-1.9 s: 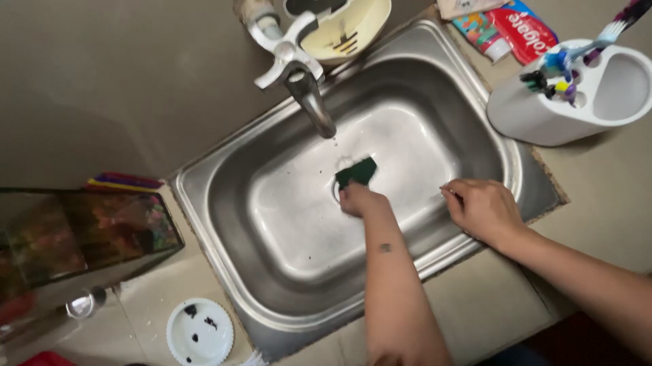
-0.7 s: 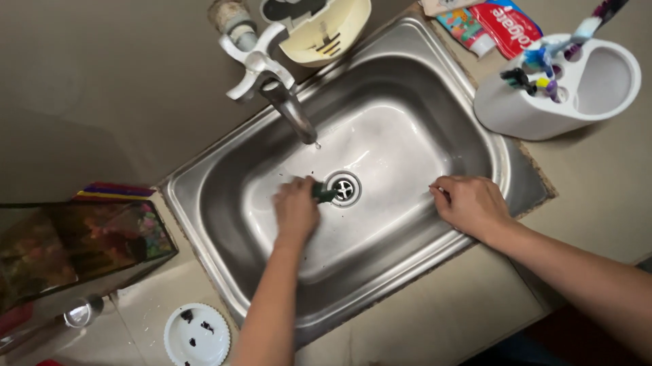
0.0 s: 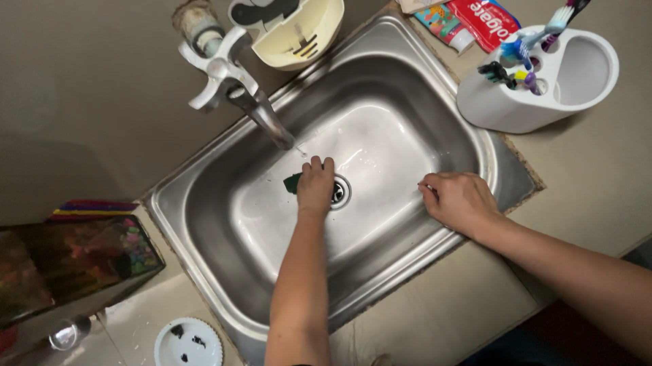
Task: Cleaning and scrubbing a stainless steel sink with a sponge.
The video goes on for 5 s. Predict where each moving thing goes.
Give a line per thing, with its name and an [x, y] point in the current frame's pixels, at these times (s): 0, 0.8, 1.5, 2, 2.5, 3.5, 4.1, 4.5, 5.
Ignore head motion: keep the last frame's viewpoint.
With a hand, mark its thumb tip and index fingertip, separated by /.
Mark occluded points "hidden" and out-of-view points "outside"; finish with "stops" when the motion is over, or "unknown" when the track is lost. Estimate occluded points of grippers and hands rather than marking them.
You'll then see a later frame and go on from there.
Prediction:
dark green scouring sponge: [300, 184] [325, 197] [331, 184] [287, 188] [257, 198] [328, 153] [331, 156] [334, 161] [321, 136]
white cross-shaped faucet handle: [217, 68] [217, 68] [217, 68] [217, 68] [217, 68] [217, 68] [229, 73] [214, 91] [225, 73]
left hand: [325, 179]/[326, 167] [321, 194]/[314, 191] [331, 186]/[324, 176] [287, 194]/[287, 184] [296, 200]/[280, 188] [319, 161]/[307, 139] [317, 154]/[319, 142] [308, 143]/[308, 138] [314, 159]/[310, 148]
right hand: [423, 189]/[425, 186] [425, 187]/[426, 186] [424, 189]/[424, 187] [425, 188]/[424, 185] [423, 188]/[424, 185] [425, 189]/[424, 184] [200, 127]/[199, 107] [244, 141]/[171, 119] [321, 130]/[304, 135]

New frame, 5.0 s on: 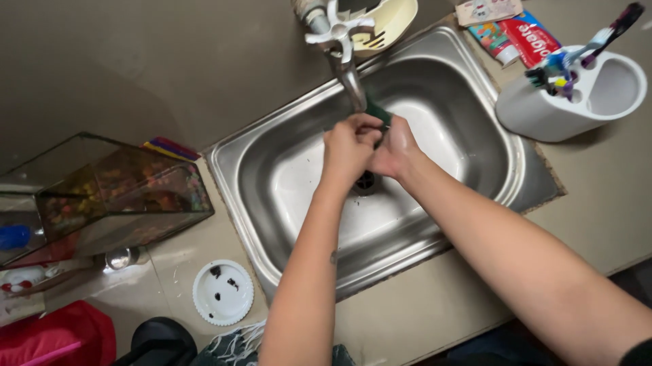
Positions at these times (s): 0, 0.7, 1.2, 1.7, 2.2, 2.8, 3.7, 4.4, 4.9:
dark green scouring sponge: [377, 115] [343, 107] [310, 154] [459, 177] [463, 193] [467, 188] [466, 187] [478, 178] [415, 176]
left hand: [371, 131]/[369, 121] [308, 225]/[305, 223] [302, 228]/[297, 222] [309, 180]/[280, 174] [381, 211]/[367, 176] [316, 251]/[310, 179] [363, 228]/[345, 181] [374, 118]/[372, 115] [350, 130]/[355, 139]
right hand: [375, 113]/[359, 115] [350, 74]/[339, 81] [305, 134]/[308, 147] [452, 178]/[456, 173] [457, 195]/[456, 188] [460, 192]/[458, 186] [460, 191]/[459, 185] [466, 194]/[469, 164] [404, 154]/[401, 147]

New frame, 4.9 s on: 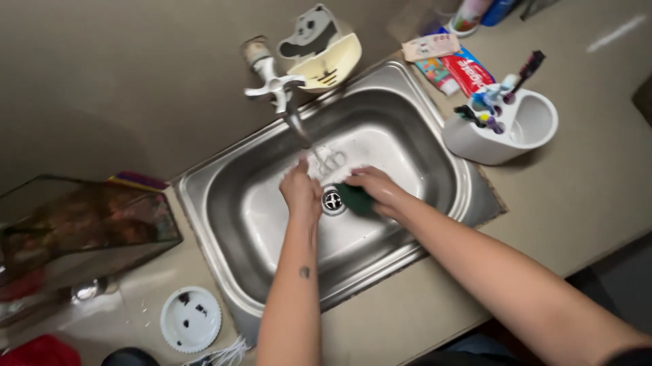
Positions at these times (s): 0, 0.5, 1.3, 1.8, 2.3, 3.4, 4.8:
dark green scouring sponge: [356, 198] [292, 164] [300, 175] [315, 178] [321, 196] [298, 167] [311, 183]
left hand: [300, 158]/[305, 166] [277, 190]/[282, 189] [302, 171]/[288, 154] [302, 173]/[299, 158] [282, 136]/[316, 145] [306, 165]/[288, 154] [286, 210]/[284, 209]
right hand: [348, 178]/[348, 171] [284, 161]/[283, 147] [304, 145]/[290, 151] [328, 161]/[326, 163] [336, 114]/[299, 146] [298, 156]/[302, 160] [295, 162]/[297, 170]

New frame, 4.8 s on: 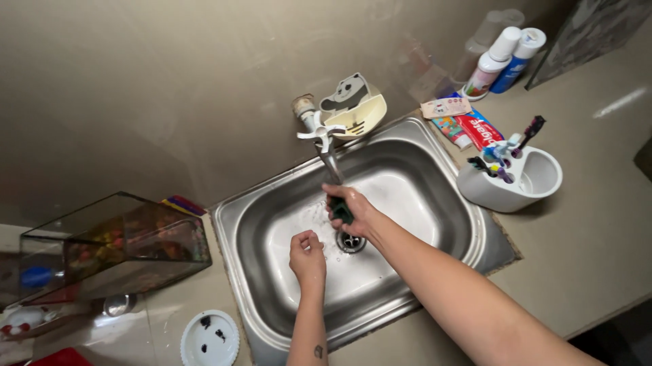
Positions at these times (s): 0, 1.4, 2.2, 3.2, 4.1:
dark green scouring sponge: [341, 210] [349, 254] [354, 141] [421, 255] [420, 262]
dark green towel with white fringe: hidden outside [315, 365] [241, 131] [213, 187]
left hand: [313, 235]/[311, 235] outside outside/[306, 361] [290, 144]/[295, 123] [240, 196]/[254, 176]
right hand: [327, 191]/[328, 198] [342, 266]/[341, 255] [350, 131]/[337, 103] [416, 256]/[412, 241] [413, 260]/[415, 250]

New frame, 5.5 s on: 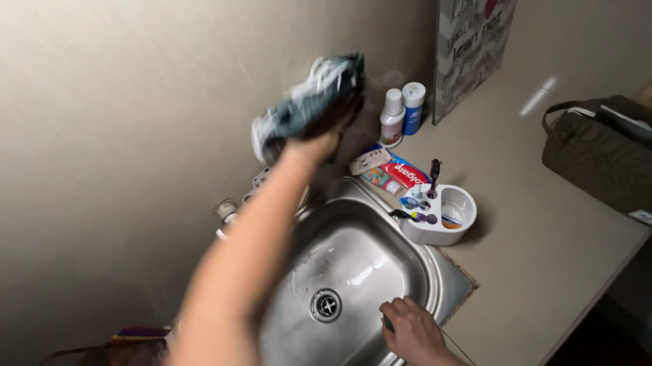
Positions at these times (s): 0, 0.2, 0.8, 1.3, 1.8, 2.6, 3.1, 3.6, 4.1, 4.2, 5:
dark green scouring sponge: [388, 322] [388, 322] [387, 321] [354, 191] [356, 195] [385, 301] [417, 297] [371, 306] [362, 302] [359, 307] [382, 285]
dark green towel with white fringe: [311, 107] [331, 137] [322, 188] [321, 208] [238, 287] outside outside outside stops
pale pink sachet: [370, 161] [370, 161] [370, 161] [363, 165] [357, 168] stops
left hand: [349, 115]/[353, 91] [353, 146]/[353, 115] [330, 194]/[332, 171] [324, 207]/[327, 187] [249, 296]/[247, 272] outside outside [371, 320]/[357, 304] [374, 317]/[355, 306] [371, 321]/[350, 307] [259, 334]/[243, 308]
right hand: [387, 326]/[383, 312] [389, 327]/[383, 311] [381, 319]/[377, 305] [344, 198]/[353, 172] [346, 201]/[347, 182] [367, 279]/[372, 286] [409, 297]/[397, 278] [368, 303]/[361, 292] [360, 308]/[360, 294] [357, 310]/[356, 296] [389, 286]/[376, 262]

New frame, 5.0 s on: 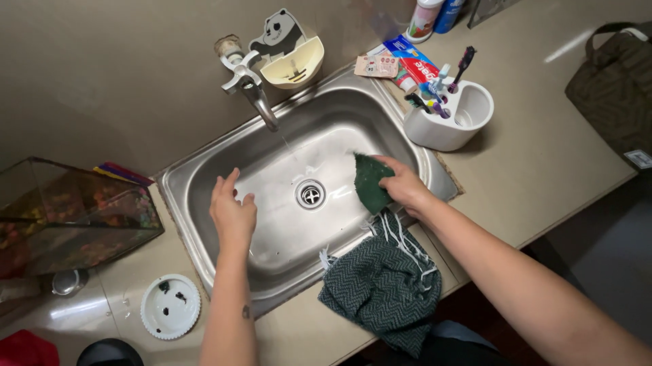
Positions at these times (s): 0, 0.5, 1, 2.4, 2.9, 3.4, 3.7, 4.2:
dark green scouring sponge: [372, 182] [332, 193] hidden [264, 225] [329, 210] [375, 185] [366, 157] [244, 193]
left hand: [247, 196]/[235, 170] [276, 225]/[265, 212] [248, 243]/[243, 236] [270, 238]/[256, 217] [330, 235]/[338, 215] [379, 201]/[386, 174] [372, 179]/[374, 152] [264, 195]/[239, 182]
right hand: [379, 183]/[371, 161] [339, 198]/[327, 189] [270, 287]/[283, 284] [403, 193]/[420, 179] [354, 218]/[364, 180] [367, 198]/[394, 165] [367, 199]/[388, 168] [370, 198]/[386, 169]

